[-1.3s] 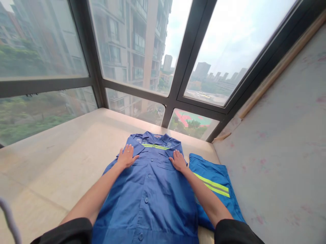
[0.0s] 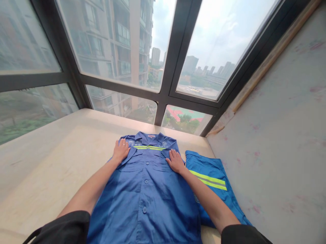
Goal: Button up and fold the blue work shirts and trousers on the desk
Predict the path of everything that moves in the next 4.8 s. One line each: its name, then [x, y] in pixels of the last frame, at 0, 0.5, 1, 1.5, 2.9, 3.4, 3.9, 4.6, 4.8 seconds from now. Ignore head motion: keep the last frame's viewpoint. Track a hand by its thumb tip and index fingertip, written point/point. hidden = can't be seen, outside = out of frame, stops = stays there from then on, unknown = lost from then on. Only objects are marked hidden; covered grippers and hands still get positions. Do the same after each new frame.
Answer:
blue button-up work shirt: [147, 180] [147, 180] [147, 180] [145, 184] [151, 188] [147, 191] [143, 189] [148, 177] [152, 177]
left hand: [130, 148]/[129, 142] [158, 173]/[153, 163] outside/[153, 225] outside outside/[78, 238] [104, 176]/[107, 175] [110, 160]/[110, 161] [126, 143]/[121, 146] [129, 148]/[127, 148]
right hand: [167, 159]/[170, 151] [163, 172]/[161, 161] outside/[169, 226] outside/[171, 235] [240, 236]/[227, 222] [205, 172]/[202, 171] [179, 155]/[179, 156] [178, 149]/[180, 151] [176, 151]/[176, 153]

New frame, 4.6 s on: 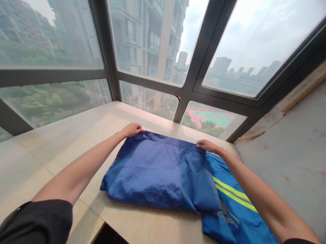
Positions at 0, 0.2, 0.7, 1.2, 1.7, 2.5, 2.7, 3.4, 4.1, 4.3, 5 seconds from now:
blue button-up work shirt: [160, 169] [164, 171] [163, 171] [161, 172] [163, 174] [154, 186] [156, 183] [150, 193] stops
left hand: [144, 131]/[140, 133] [147, 136]/[144, 136] [144, 148]/[137, 140] [111, 182]/[104, 173] [114, 182]/[108, 182] [87, 193]/[88, 192] unknown
right hand: [196, 147]/[199, 150] [193, 149]/[193, 152] [185, 153]/[186, 147] [182, 185]/[184, 170] [210, 206]/[213, 203] [226, 232]/[231, 235] [228, 220]/[225, 215] [175, 211]/[178, 191] [162, 161]/[166, 151] [169, 162]/[174, 153] [181, 161]/[188, 156]

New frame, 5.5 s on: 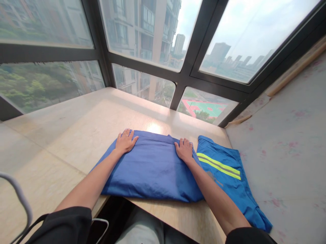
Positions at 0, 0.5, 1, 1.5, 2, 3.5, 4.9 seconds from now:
left hand: [137, 137]/[133, 131] [137, 135]/[134, 130] [161, 142]/[162, 135] [160, 138]/[160, 137] [162, 137]/[161, 137] [152, 135]/[151, 130] [125, 137]/[124, 134]
right hand: [176, 143]/[181, 139] [174, 146]/[177, 141] [170, 142]/[168, 142] [172, 138]/[170, 139] [169, 137]/[167, 136] [170, 136]/[172, 138] [167, 142]/[170, 136]

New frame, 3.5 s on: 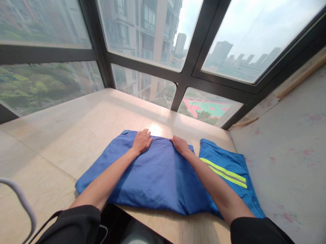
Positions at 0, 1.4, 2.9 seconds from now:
left hand: [152, 139]/[151, 133] [124, 141]/[123, 137] [80, 189]/[80, 179]
right hand: [171, 140]/[173, 141] [168, 146]/[171, 139] [171, 190]/[170, 174]

